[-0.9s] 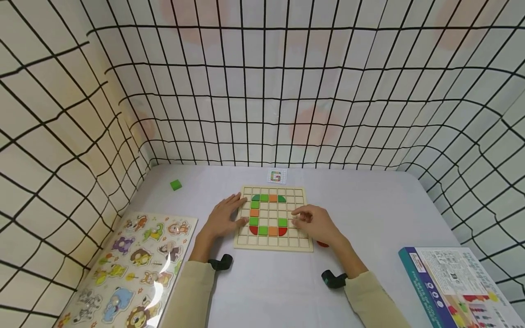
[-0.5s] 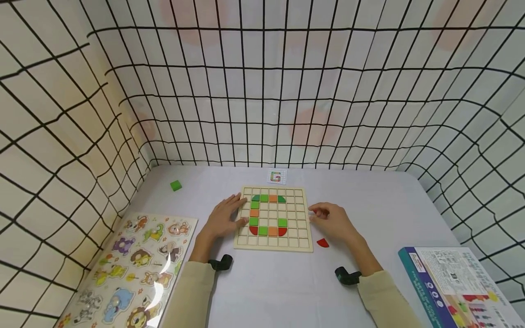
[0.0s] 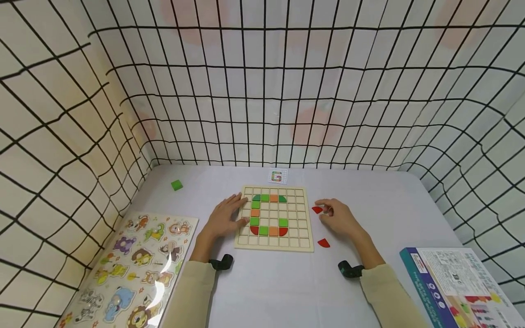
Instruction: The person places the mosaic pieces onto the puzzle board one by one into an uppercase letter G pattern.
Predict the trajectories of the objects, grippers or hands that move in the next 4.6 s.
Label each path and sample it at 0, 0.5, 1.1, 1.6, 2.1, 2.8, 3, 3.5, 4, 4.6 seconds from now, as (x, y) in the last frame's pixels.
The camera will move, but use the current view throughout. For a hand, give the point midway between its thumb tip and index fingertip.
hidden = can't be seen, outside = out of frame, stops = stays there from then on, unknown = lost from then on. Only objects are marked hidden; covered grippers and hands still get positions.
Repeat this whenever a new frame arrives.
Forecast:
red quarter-circle mosaic piece: (317, 210) (318, 212) (314, 212) (297, 213) (286, 212) stops
right hand: (321, 210) (321, 212) (317, 214) (299, 215) (288, 213) (285, 214) (285, 214) (301, 216) (321, 227) (324, 243)

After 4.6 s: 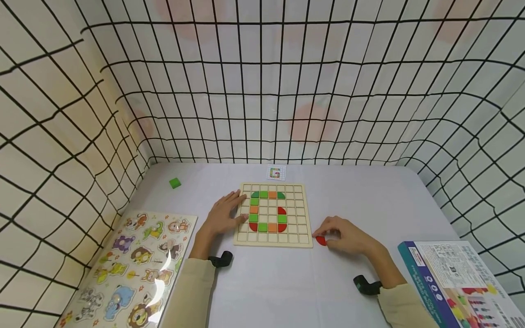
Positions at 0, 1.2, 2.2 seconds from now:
red quarter-circle mosaic piece: (322, 241) (318, 225) (291, 209)
right hand: (323, 238) (323, 226) (297, 210)

